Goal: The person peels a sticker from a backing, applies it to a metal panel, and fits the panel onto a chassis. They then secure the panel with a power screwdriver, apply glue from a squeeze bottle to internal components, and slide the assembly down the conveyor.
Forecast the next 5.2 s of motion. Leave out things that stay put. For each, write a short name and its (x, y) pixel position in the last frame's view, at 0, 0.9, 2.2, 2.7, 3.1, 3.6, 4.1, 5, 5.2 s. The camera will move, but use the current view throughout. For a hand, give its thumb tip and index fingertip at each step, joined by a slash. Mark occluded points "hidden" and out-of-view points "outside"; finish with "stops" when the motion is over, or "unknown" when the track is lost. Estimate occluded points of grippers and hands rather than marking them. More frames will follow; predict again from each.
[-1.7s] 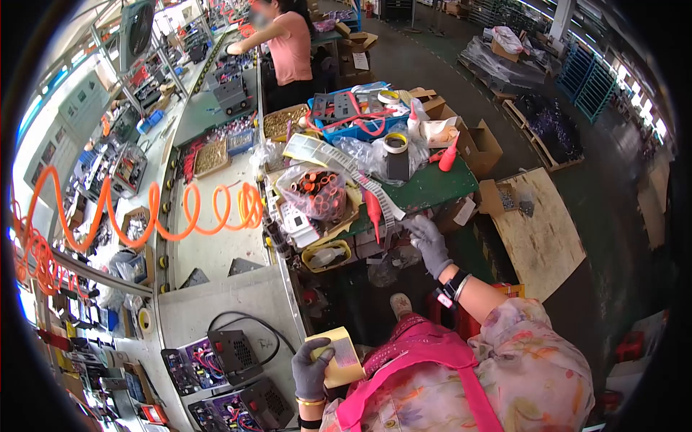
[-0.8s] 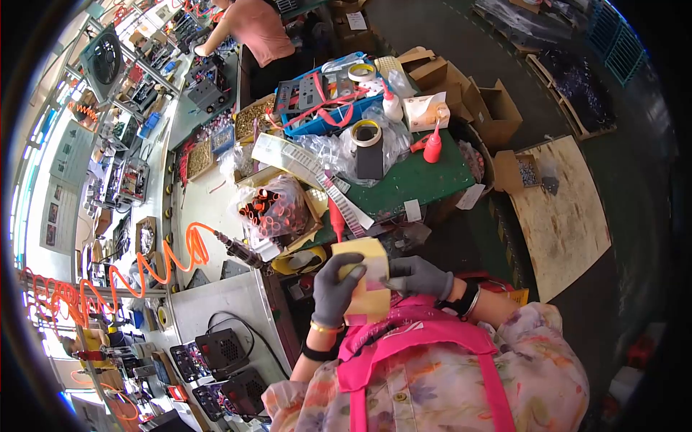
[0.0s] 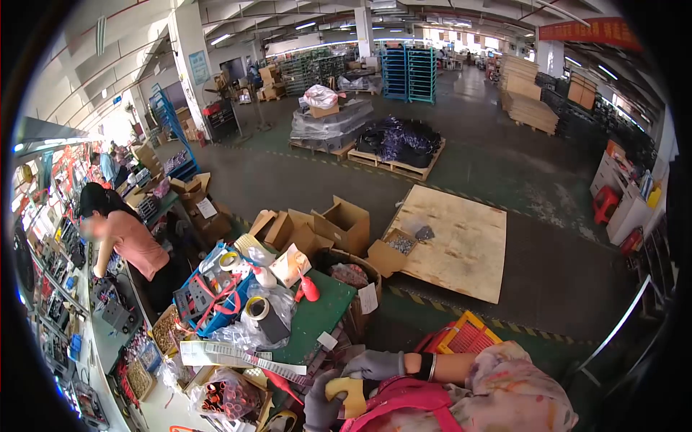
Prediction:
yellow sticker backing sheet: (346, 394) (343, 397) (343, 393) (330, 389) (329, 392) (305, 379) (308, 420) (294, 412) (296, 421)
small white label: hidden hidden hidden hidden hidden (335, 340) (335, 325) stops
left hand: (346, 392)/(335, 373) (347, 400)/(337, 378) (349, 396)/(340, 372) (339, 395)/(328, 371) (336, 395)/(324, 371) (324, 404)/(314, 389) (315, 425)/(307, 419) (316, 421)/(297, 416) (319, 425)/(302, 425)
right hand: (351, 380)/(342, 375) (350, 383)/(342, 379) (354, 377)/(348, 374) (346, 375)/(339, 372) (344, 376)/(336, 374) (337, 331)/(330, 328) (343, 334)/(328, 323) (308, 400)/(292, 392) (316, 421)/(302, 416)

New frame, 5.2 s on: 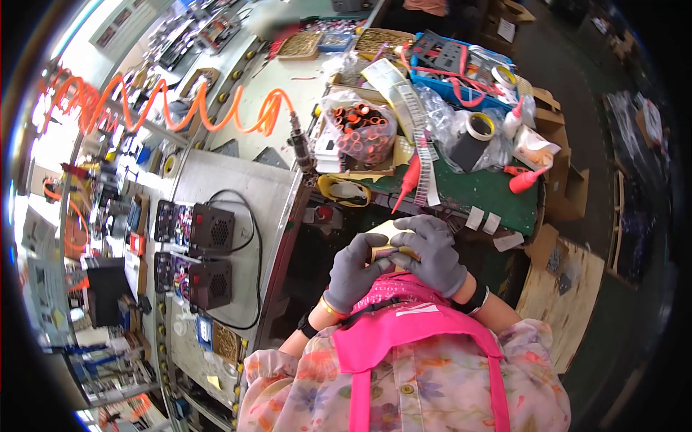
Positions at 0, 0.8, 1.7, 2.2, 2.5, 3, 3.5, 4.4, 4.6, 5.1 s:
yellow sticker backing sheet: (387, 233) (290, 266) (224, 290) (160, 341) (218, 393) (216, 400) stops
small pink sticker: (383, 254) hidden hidden (180, 336) (188, 293) (179, 305) (171, 315) (177, 309) (182, 282) (199, 232)
left hand: (389, 261)/(382, 241) (311, 286)/(295, 273) (237, 307)/(228, 291) (174, 361)/(168, 360) (242, 405)/(237, 404) (220, 404)/(214, 406) (221, 408)/(228, 412) (177, 316)/(183, 310) (184, 291)/(189, 287) (228, 265)/(221, 266)
right hand: (396, 259)/(399, 241) (306, 285)/(297, 277) (229, 309)/(219, 305) (173, 332)/(177, 328) (177, 283)/(177, 281) (167, 296)/(167, 296) (161, 307)/(159, 307) (176, 302)/(169, 293) (175, 275)/(169, 254) (201, 224)/(198, 223)

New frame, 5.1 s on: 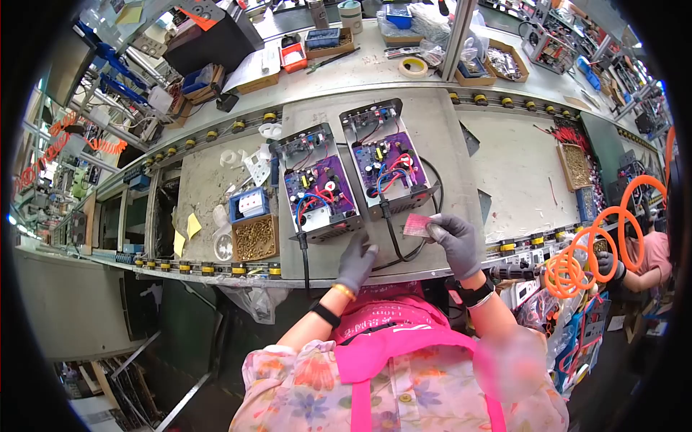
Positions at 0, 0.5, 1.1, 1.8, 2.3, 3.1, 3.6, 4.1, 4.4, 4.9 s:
small pink sticker: (418, 226) (432, 178) (464, 139) (397, 166) (396, 165) (394, 165) (394, 167) hidden hidden hidden
open chassis with purple circuit board: (317, 185) (317, 185) (317, 185) (317, 185) (317, 185) (317, 185) (317, 185) (317, 185) (317, 185) (285, 190)
open chassis with purple circuit board: (386, 160) (385, 159) (388, 152) (381, 147) (381, 148) (381, 146) (386, 144) (402, 170) (398, 168) (389, 174)
left hand: (375, 248)/(363, 231) (384, 226)/(370, 210) (388, 199)/(380, 204) (383, 184)/(377, 183) (383, 183)/(377, 184) (385, 182)/(379, 187) (387, 184)/(381, 189) (409, 240)/(401, 235) (386, 224)/(383, 219) (319, 225)/(319, 227)
right hand: (432, 228)/(430, 221) (442, 184)/(441, 175) (472, 147)/(472, 141) (409, 165)/(407, 160) (409, 166)/(405, 158) (408, 165)/(405, 157) (416, 162)/(412, 156) (452, 205)/(450, 200) (470, 172)/(460, 169) (469, 171)/(463, 187)

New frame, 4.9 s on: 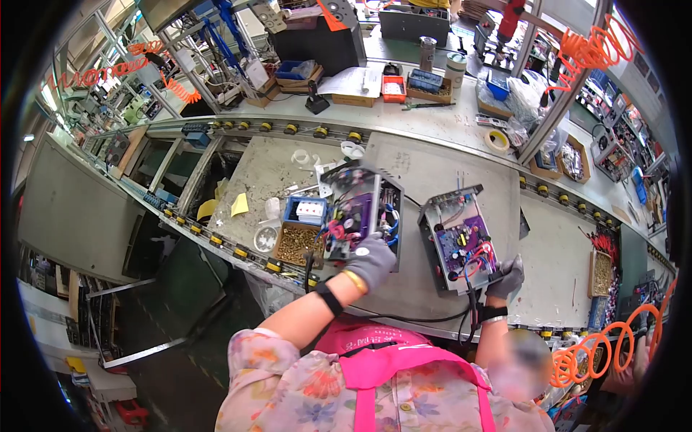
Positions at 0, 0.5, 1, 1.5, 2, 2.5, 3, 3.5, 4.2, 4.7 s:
open chassis with purple circuit board: (359, 216) (337, 239) (342, 243) (411, 264) (417, 266) (416, 265) (417, 264) (450, 277) (439, 256) (458, 230)
open chassis with purple circuit board: (460, 240) (404, 187) (402, 190) (420, 191) (421, 191) (418, 190) (416, 189) (408, 195) (382, 198) (382, 206)
left hand: (381, 261)/(379, 262) (369, 288)/(361, 280) (384, 287)/(372, 282) (463, 286)/(455, 262) (360, 199)/(358, 188) (396, 192)/(394, 187) (399, 194)/(392, 189) (382, 185)/(375, 191) (346, 203)/(356, 205) (344, 217)/(356, 221)
right hand: (520, 258)/(510, 270) (424, 224)/(435, 230) (426, 237)/(446, 210) (458, 227)/(466, 201) (455, 312)/(460, 303) (381, 311)/(385, 302) (361, 299)/(372, 302) (429, 335)/(437, 338) (433, 320)/(445, 317) (477, 271)/(483, 268)

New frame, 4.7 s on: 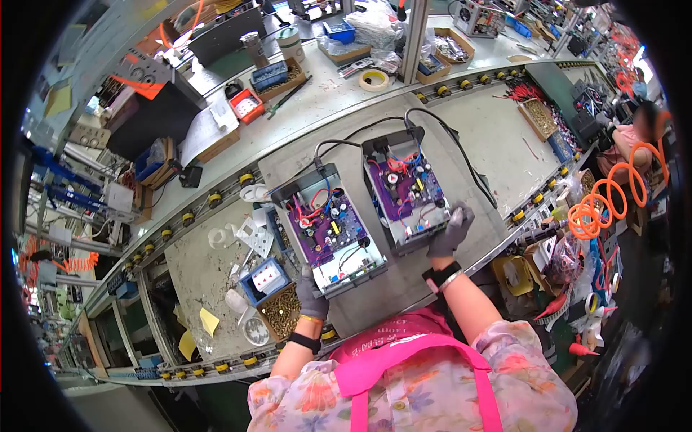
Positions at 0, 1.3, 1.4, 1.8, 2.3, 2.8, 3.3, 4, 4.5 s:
white and red faceplate sticker: hidden hidden hidden (553, 254) (553, 254) (559, 253) (524, 306) (501, 309) (501, 314)
white backing paper: hidden hidden hidden hidden hidden hidden (545, 314) (515, 312) (516, 318)
left hand: (303, 265)/(316, 259) (370, 277)/(373, 274) (369, 274)/(372, 273) (367, 278)/(376, 273) (362, 274)/(367, 272) (349, 280)/(346, 277) (458, 310)/(460, 313) (476, 303)/(480, 310) (479, 306)/(483, 311)
right hand: (457, 211)/(458, 204) (429, 239)/(435, 239) (431, 240)/(437, 243) (459, 268)/(460, 258) (543, 251)/(549, 238) (548, 252)/(550, 245) (519, 293)/(518, 290) (491, 319)/(494, 308) (485, 322)/(490, 311)

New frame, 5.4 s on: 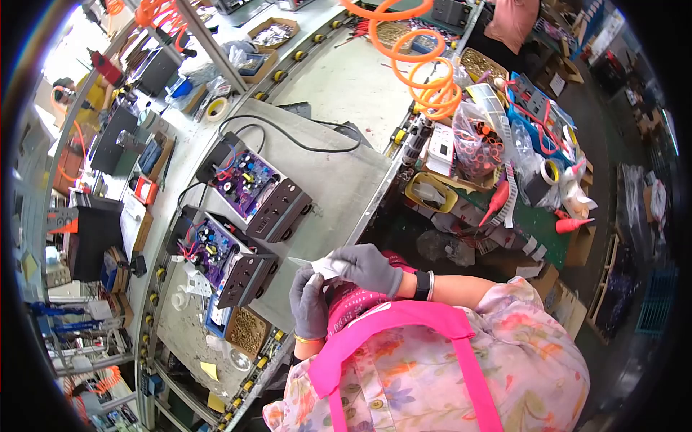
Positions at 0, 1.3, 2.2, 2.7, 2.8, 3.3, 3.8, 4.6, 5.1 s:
white and red faceplate sticker: (322, 266) (242, 303) (230, 296) stops
white backing paper: (324, 270) (254, 318) stops
left hand: (312, 279)/(319, 273) (241, 318)/(245, 314) (232, 311)/(234, 304) (232, 310)/(234, 303) (233, 310)/(234, 303) (232, 307)/(233, 300) (231, 308)/(233, 302) stops
right hand: (335, 262)/(330, 257) (266, 268)/(266, 268) unknown

